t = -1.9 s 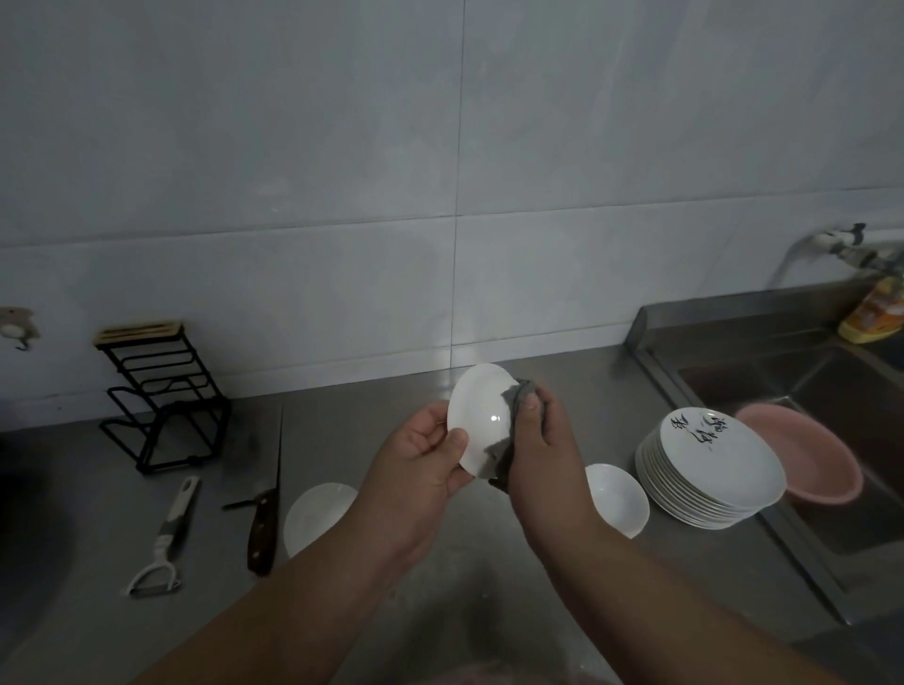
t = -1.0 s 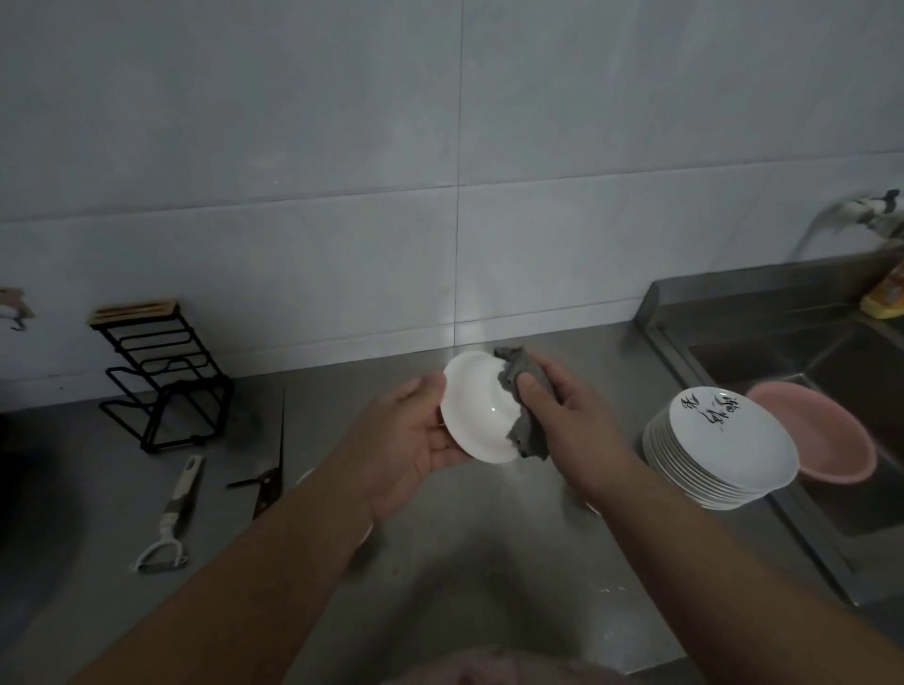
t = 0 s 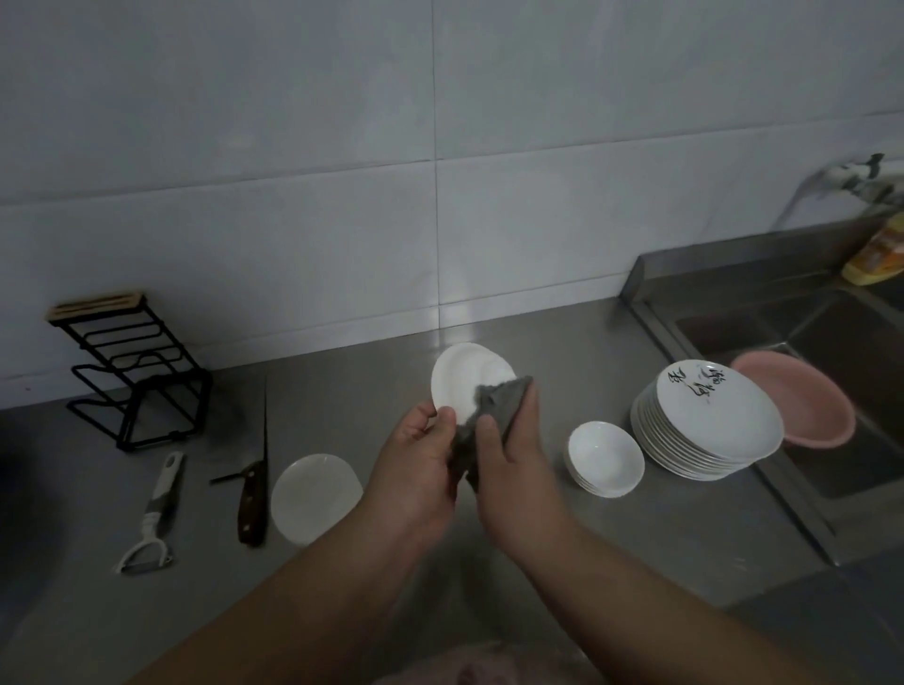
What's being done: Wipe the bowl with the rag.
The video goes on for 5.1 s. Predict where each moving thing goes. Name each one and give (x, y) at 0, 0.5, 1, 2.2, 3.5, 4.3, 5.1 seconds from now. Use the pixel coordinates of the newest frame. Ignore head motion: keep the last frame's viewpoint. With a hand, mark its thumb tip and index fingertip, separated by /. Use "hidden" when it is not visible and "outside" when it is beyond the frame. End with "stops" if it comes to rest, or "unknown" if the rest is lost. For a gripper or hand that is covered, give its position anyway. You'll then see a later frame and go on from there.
small white bowl: (472, 388) (539, 431) (627, 465) (609, 452) stops
small white bowl: (315, 496) (315, 496) (315, 496) (315, 496) (319, 497) (433, 513) (472, 540)
gray rag: (489, 421) (609, 485) (681, 497) (656, 480) (373, 505) (477, 522) (481, 521)
left hand: (452, 413)/(467, 400) (499, 431)/(511, 423) (586, 459)/(592, 466) (579, 450)/(566, 443) (286, 512)/(276, 491) (405, 524)/(395, 494) (445, 546)/(442, 532)
right hand: (480, 415)/(521, 373) (606, 425)/(602, 469) (676, 446)/(676, 480) (643, 454)/(630, 434) (348, 504)/(356, 467) (456, 511)/(469, 490) (494, 508)/(480, 493)

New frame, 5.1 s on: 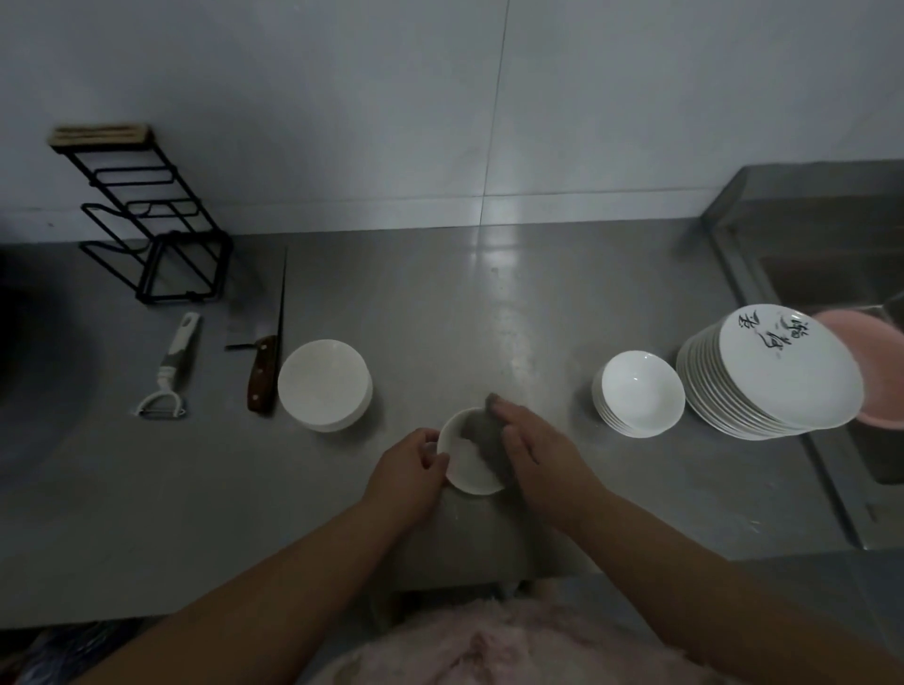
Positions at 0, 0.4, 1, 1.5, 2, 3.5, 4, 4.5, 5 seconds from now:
small white bowl: (476, 451) (471, 450) (473, 444) (480, 449) (488, 450) (496, 417) (502, 334) (531, 257) (505, 250)
gray rag: (489, 435) (472, 433) (484, 430) (484, 434) (487, 443) (527, 465) (550, 398) (567, 308) (591, 257)
left hand: (447, 452)/(446, 437) (446, 452)/(449, 439) (441, 444)/(445, 436) (446, 434)/(447, 434) (454, 427)/(453, 426) (456, 422)/(451, 419) (457, 335)/(444, 345) (456, 263)/(459, 275) (456, 273)/(461, 241)
right hand: (504, 426)/(492, 407) (462, 499)/(476, 445) (485, 500)/(491, 441) (478, 496)/(491, 446) (480, 508)/(485, 461) (520, 430)/(541, 451) (550, 327)/(546, 370) (593, 244)/(565, 237) (635, 225)/(579, 226)

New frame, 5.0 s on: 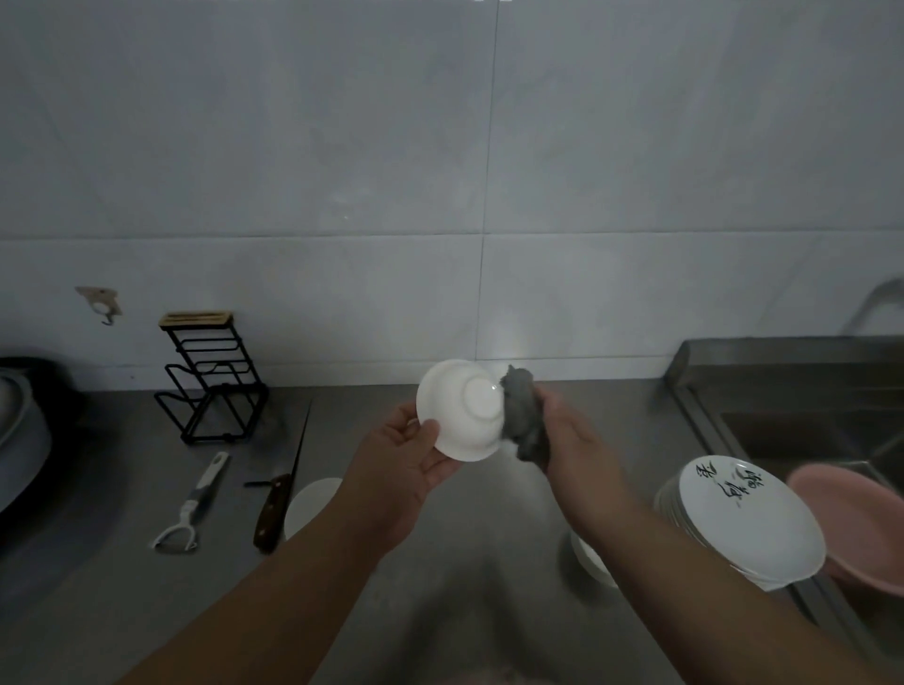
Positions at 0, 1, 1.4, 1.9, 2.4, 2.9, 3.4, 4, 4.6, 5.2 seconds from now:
small white bowl: (462, 410) (496, 418) (499, 429) (512, 427) (521, 438) (525, 431) (589, 491) (646, 528) (628, 532) (618, 535)
gray rag: (523, 415) (535, 411) (539, 411) (555, 413) (562, 428) (556, 452) (656, 533) (696, 558) (677, 563) (669, 551)
left hand: (432, 424)/(438, 401) (471, 442)/(476, 417) (466, 416)/(478, 417) (467, 421)/(482, 420) (506, 462)/(514, 454) (515, 462)/(528, 449) (552, 479)/(567, 478) (592, 504)/(615, 515) (594, 531)/(591, 504) (579, 526)/(564, 498)
right hand: (551, 394)/(511, 394) (543, 397)/(530, 390) (536, 402)/(524, 381) (548, 396)/(539, 384) (565, 409)/(553, 417) (556, 442)/(554, 425) (658, 478)/(657, 532) (690, 502)/(696, 558) (659, 546)/(648, 524) (652, 540)/(660, 523)

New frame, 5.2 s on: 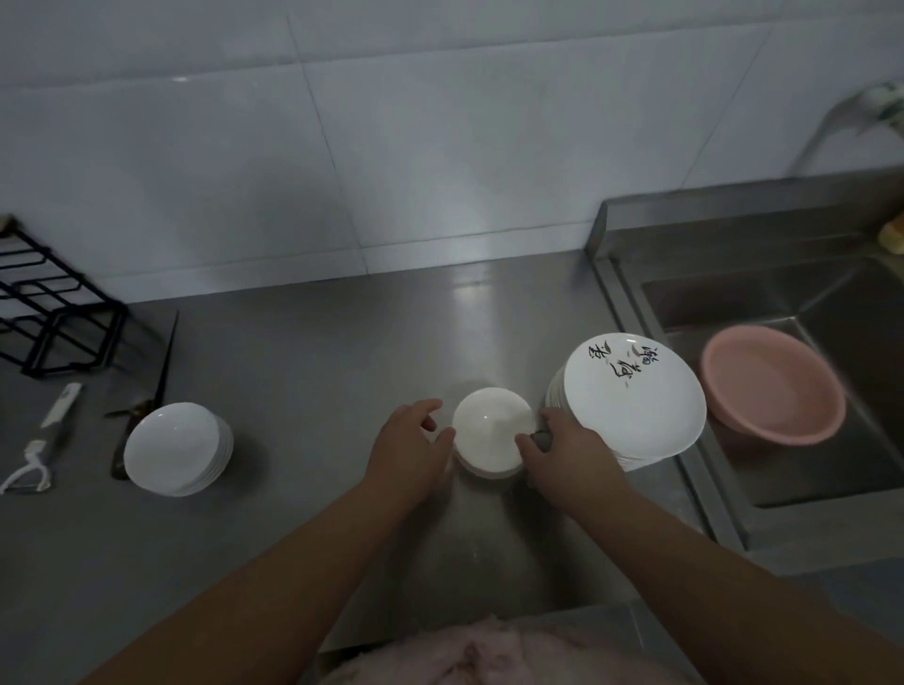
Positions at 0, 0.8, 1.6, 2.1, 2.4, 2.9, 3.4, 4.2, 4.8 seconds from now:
small white bowl: (172, 446) (172, 446) (188, 436) (302, 495) (320, 492) (315, 492) (319, 488) (319, 496) (332, 504)
gray rag: (541, 441) (239, 443) (239, 442) (348, 495) (364, 502) (299, 490) (296, 495) (312, 493) (330, 498)
left hand: (449, 426)/(439, 397) (129, 462)/(111, 442) (149, 455)/(146, 427) (267, 511)/(268, 488) (284, 509)/(287, 483) (284, 506)/(291, 482) (283, 505)/(292, 484) (289, 500)/(281, 503) (303, 501)/(297, 499)
right hand: (522, 433)/(538, 413) (205, 446)/(233, 417) (213, 441)/(229, 414) (323, 491)/(342, 478) (338, 496)/(359, 479) (300, 510)/(318, 458) (265, 560)/(307, 482) (299, 572)/(325, 503) (310, 571)/(337, 517)

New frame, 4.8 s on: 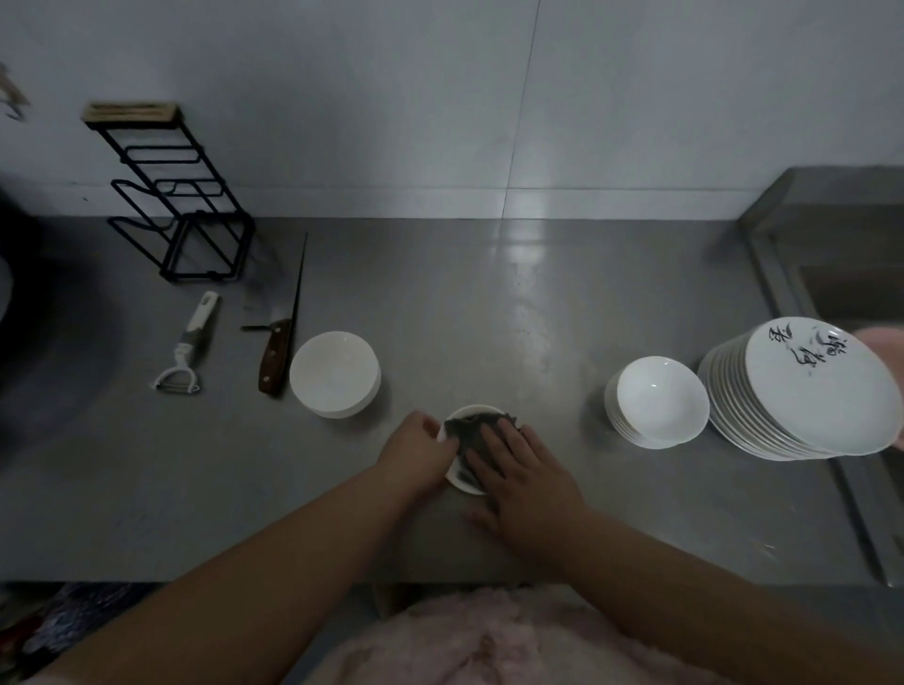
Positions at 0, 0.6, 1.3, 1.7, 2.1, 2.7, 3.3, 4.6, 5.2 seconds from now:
small white bowl: (477, 448) (492, 452) (501, 455) (498, 431) (500, 365) (483, 292) (508, 297) (570, 305) (563, 304)
gray rag: (477, 442) (488, 449) (511, 467) (544, 453) (539, 415) (564, 347) (567, 283) (571, 369) (580, 370)
left hand: (452, 441)/(441, 438) (465, 468)/(454, 473) (463, 446)/(468, 448) (458, 434)/(459, 433) (457, 367)/(463, 368) (445, 298)/(451, 279) (466, 304)/(483, 277) (560, 311)/(580, 297) (536, 346)/(555, 327)
right hand: (466, 509)/(478, 461) (472, 507)/(498, 473) (497, 509)/(502, 492) (541, 434)/(549, 431) (557, 349)/(539, 390) (576, 307)/(566, 272) (595, 297)/(570, 241) (613, 286)/(556, 301) (601, 296)/(557, 313)

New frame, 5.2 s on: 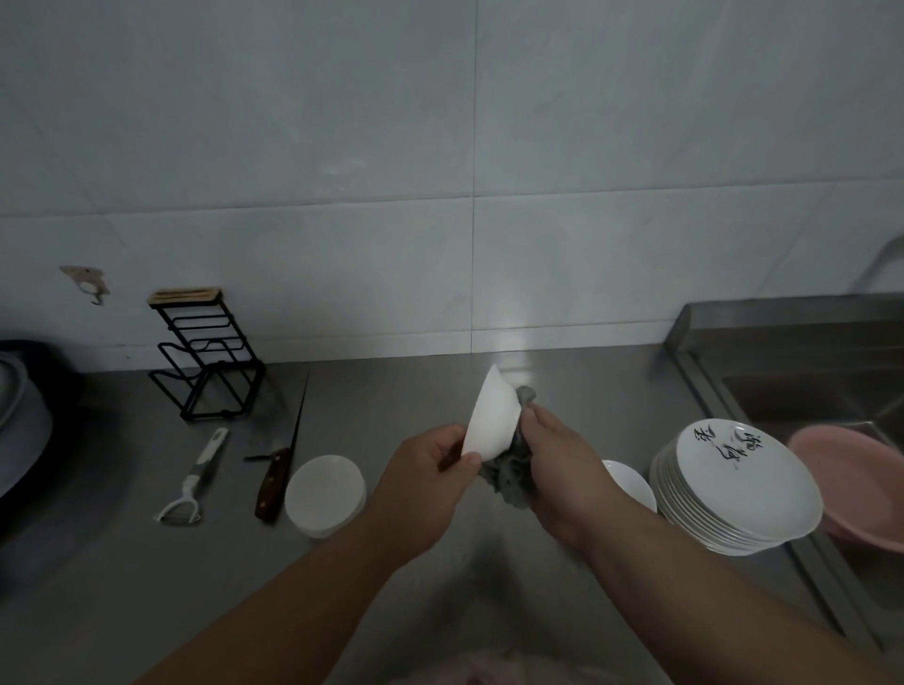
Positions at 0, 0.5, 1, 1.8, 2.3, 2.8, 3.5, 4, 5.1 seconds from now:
small white bowl: (493, 415) (487, 422) (495, 434) (517, 440) (561, 459) (639, 511) (637, 491) (631, 491) (582, 491)
gray rag: (513, 466) (508, 479) (522, 463) (533, 480) (619, 541) (678, 566) (671, 513) (667, 513) (374, 514)
left hand: (474, 447)/(489, 433) (484, 457)/(499, 438) (479, 474)/(486, 442) (503, 456)/(509, 441) (523, 464)/(539, 455) (590, 499)/(602, 494) (609, 512)/(578, 470) (612, 531)/(574, 471) (296, 502)/(279, 484)
right hand: (520, 408)/(492, 423) (517, 419)/(488, 433) (527, 429)/(509, 438) (540, 436)/(519, 433) (615, 475)/(606, 528) (668, 495)/(663, 528) (654, 507)/(652, 481) (650, 508)/(650, 483) (350, 493)/(370, 472)

